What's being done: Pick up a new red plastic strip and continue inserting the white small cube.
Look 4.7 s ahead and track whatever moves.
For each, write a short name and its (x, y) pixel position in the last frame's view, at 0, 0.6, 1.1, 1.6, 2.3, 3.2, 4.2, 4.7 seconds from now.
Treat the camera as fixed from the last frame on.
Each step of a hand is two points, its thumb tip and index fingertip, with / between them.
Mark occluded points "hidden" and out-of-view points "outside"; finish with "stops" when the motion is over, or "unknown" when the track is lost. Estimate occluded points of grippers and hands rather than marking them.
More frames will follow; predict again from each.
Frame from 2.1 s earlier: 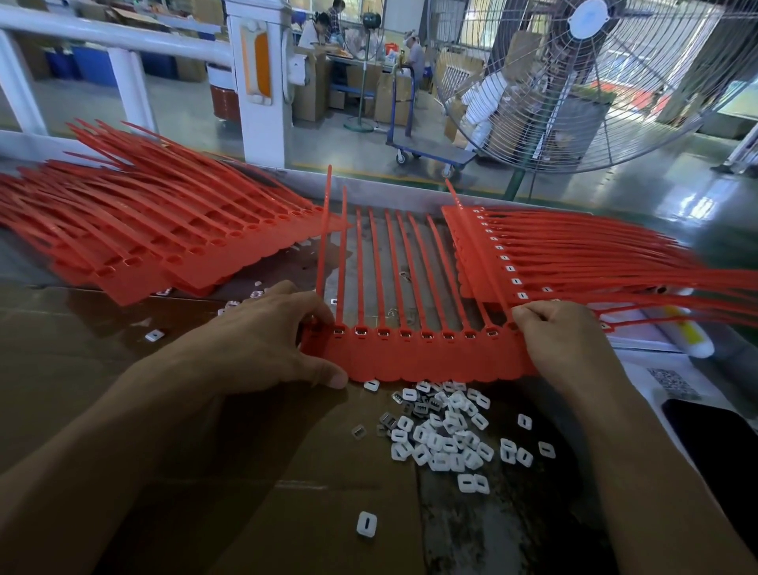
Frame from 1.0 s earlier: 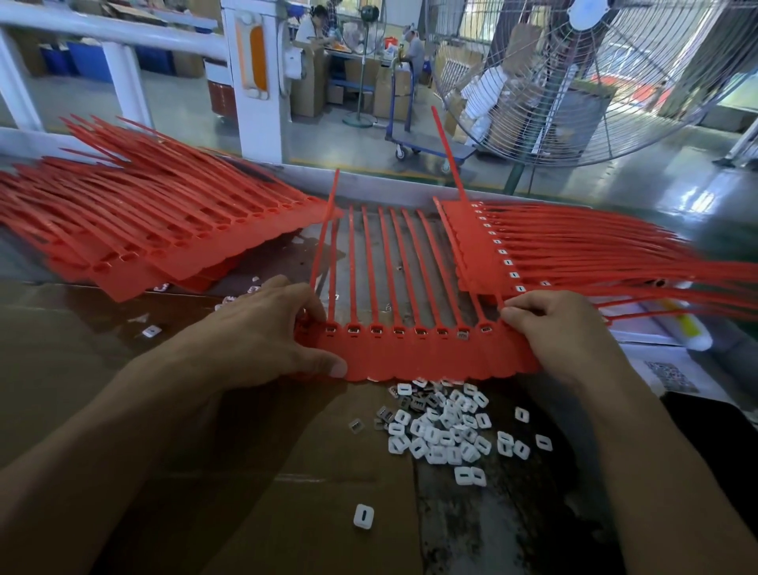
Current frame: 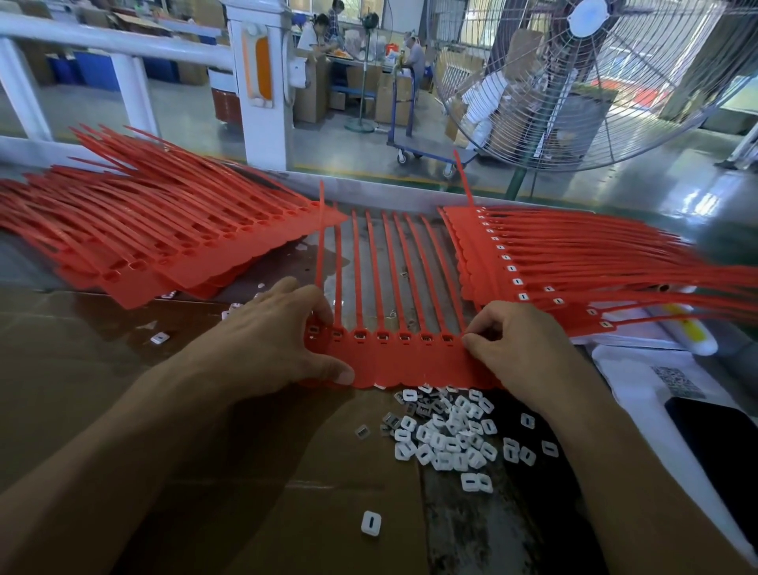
left hand: (359, 382)/(339, 319) (360, 381)/(337, 326) (359, 380)/(337, 325) (361, 379)/(337, 324) (358, 379)/(337, 325) (356, 379)/(335, 325) (358, 366)/(335, 329) (358, 356)/(334, 322)
right hand: (462, 335)/(467, 339) (511, 311)/(505, 310) (505, 324)/(499, 321) (512, 307)/(506, 312) (511, 312)/(506, 316) (504, 310)/(506, 321) (434, 454)/(444, 402) (428, 366)/(427, 374)

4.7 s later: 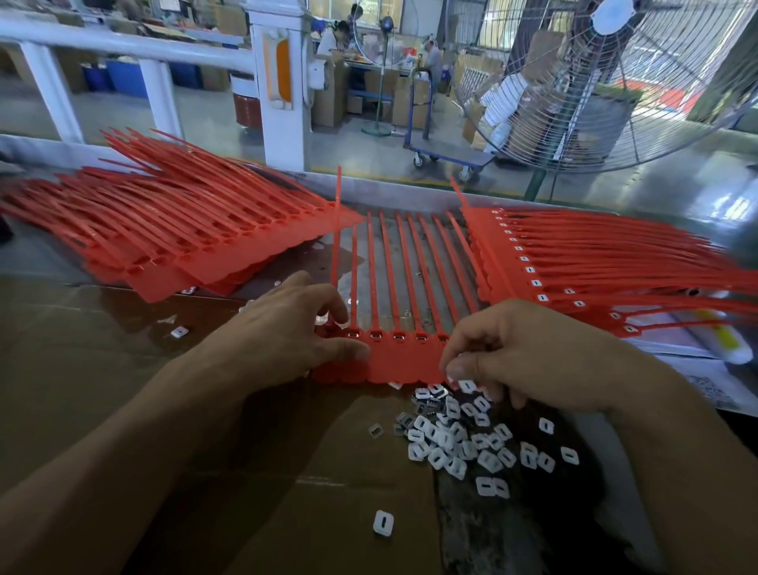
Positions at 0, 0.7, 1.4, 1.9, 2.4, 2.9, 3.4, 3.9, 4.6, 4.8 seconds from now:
red plastic seal strip: (423, 326) (421, 319) (430, 310) stops
small white slotted insert: hidden (401, 342) (386, 317) (336, 313) (331, 327) (332, 325) (332, 329) (334, 331) hidden hidden
left hand: (374, 353)/(350, 319) (372, 336)/(371, 325) (394, 331)/(387, 309) (345, 319)/(335, 312) (336, 328)/(334, 320) (332, 302)/(319, 316) (336, 317)/(322, 323) (339, 317)/(323, 325) (374, 305)/(388, 289) (387, 310)/(401, 295)
right hand: (445, 365)/(444, 373) (407, 332)/(397, 340) (400, 309)/(394, 325) (402, 315)/(390, 322) (393, 321)/(385, 332) (390, 322)/(380, 334) (392, 322)/(381, 324) (401, 324)/(378, 313) (396, 310)/(390, 316) (396, 306)/(388, 320)

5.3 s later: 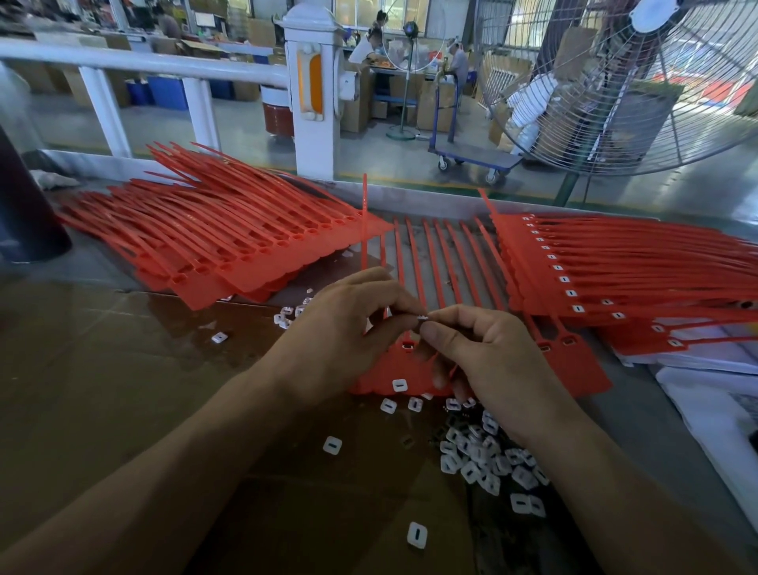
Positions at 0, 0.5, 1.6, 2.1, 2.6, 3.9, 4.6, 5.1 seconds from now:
small white slotted insert: (423, 319) (421, 317) (384, 344) (384, 345) (383, 345) hidden (385, 347) (385, 347)
small white slotted insert: (400, 385) (400, 385) (400, 385) (400, 385) (400, 385) (384, 392) (402, 351) (416, 320)
left hand: (413, 318)/(423, 314) (418, 318)/(416, 319) (384, 338)/(383, 327) (386, 343)/(382, 333) (376, 344)/(382, 339) (363, 331)/(390, 341) (382, 332)/(387, 325) (415, 335)/(427, 310)
right hand: (427, 327)/(414, 330) (428, 321)/(421, 329) (424, 330)/(414, 336) (420, 332)/(411, 343) (418, 340)/(412, 348) (387, 396)/(386, 385) (383, 379)/(376, 375) (425, 309)/(417, 332)

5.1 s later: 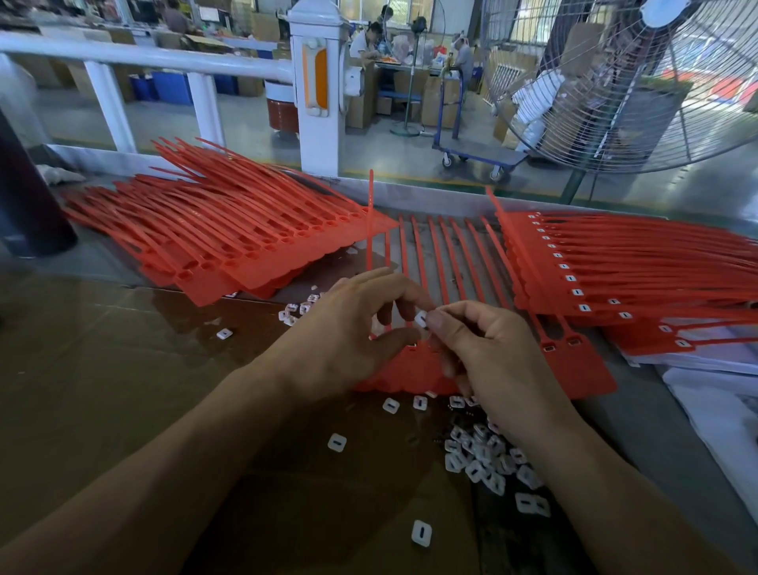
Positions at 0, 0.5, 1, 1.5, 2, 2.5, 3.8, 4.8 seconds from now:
small white slotted insert: (422, 319) (420, 316) (416, 327) (414, 337) (411, 346) hidden (411, 347) (411, 347)
small white slotted insert: (391, 405) (391, 405) (391, 405) (391, 405) (391, 405) (391, 405) (391, 405) (455, 328)
left hand: (420, 333)/(432, 309) (423, 329)/(422, 312) (419, 334)/(414, 326) (420, 336)/(417, 325) (383, 319)/(378, 304) (399, 333)/(384, 323) (396, 335)/(379, 334) (396, 335)/(379, 332)
right hand: (430, 308)/(423, 330) (433, 307)/(425, 322) (441, 309)/(433, 322) (438, 315)/(431, 329) (427, 341)/(404, 325) (421, 347)/(397, 331) (406, 375)/(396, 364) (458, 318)/(451, 322)

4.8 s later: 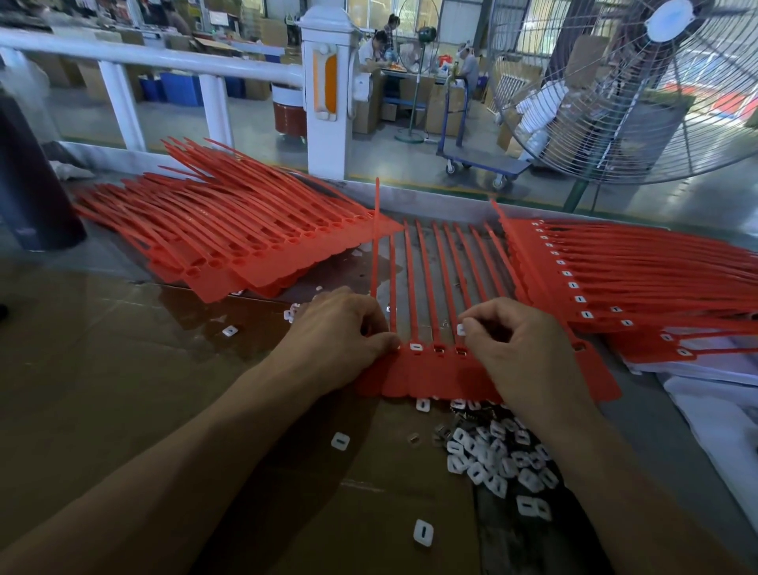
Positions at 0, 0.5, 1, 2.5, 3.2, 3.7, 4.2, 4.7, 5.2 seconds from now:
small white slotted insert: (461, 330) (450, 334) (438, 348) (438, 351) hidden hidden (440, 352) stops
small white slotted insert: (423, 404) (423, 404) (423, 404) (423, 404) (423, 404) (420, 406) (448, 371) (472, 341) (469, 327)
right hand: (464, 320)/(457, 323) (447, 336)/(440, 316) (440, 341)/(429, 327) (445, 351)/(430, 344) (437, 361)/(420, 347) (422, 403)/(403, 391) (465, 330)/(454, 322) (471, 340)/(459, 318) (466, 337)/(468, 321)

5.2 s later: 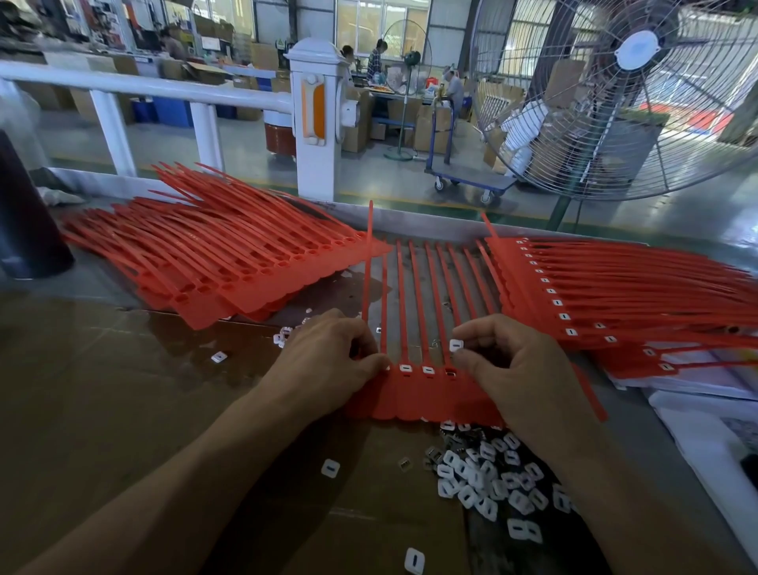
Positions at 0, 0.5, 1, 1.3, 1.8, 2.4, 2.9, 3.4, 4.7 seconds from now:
small white slotted insert: (456, 345) (453, 369) stops
right hand: (453, 355)/(454, 339) (451, 366)/(444, 357) (458, 369)/(446, 349) (461, 369)/(445, 355) (463, 372)/(440, 359) (461, 368)/(439, 358) (455, 369)/(436, 362) (450, 378)/(437, 364) (451, 387)/(450, 389)

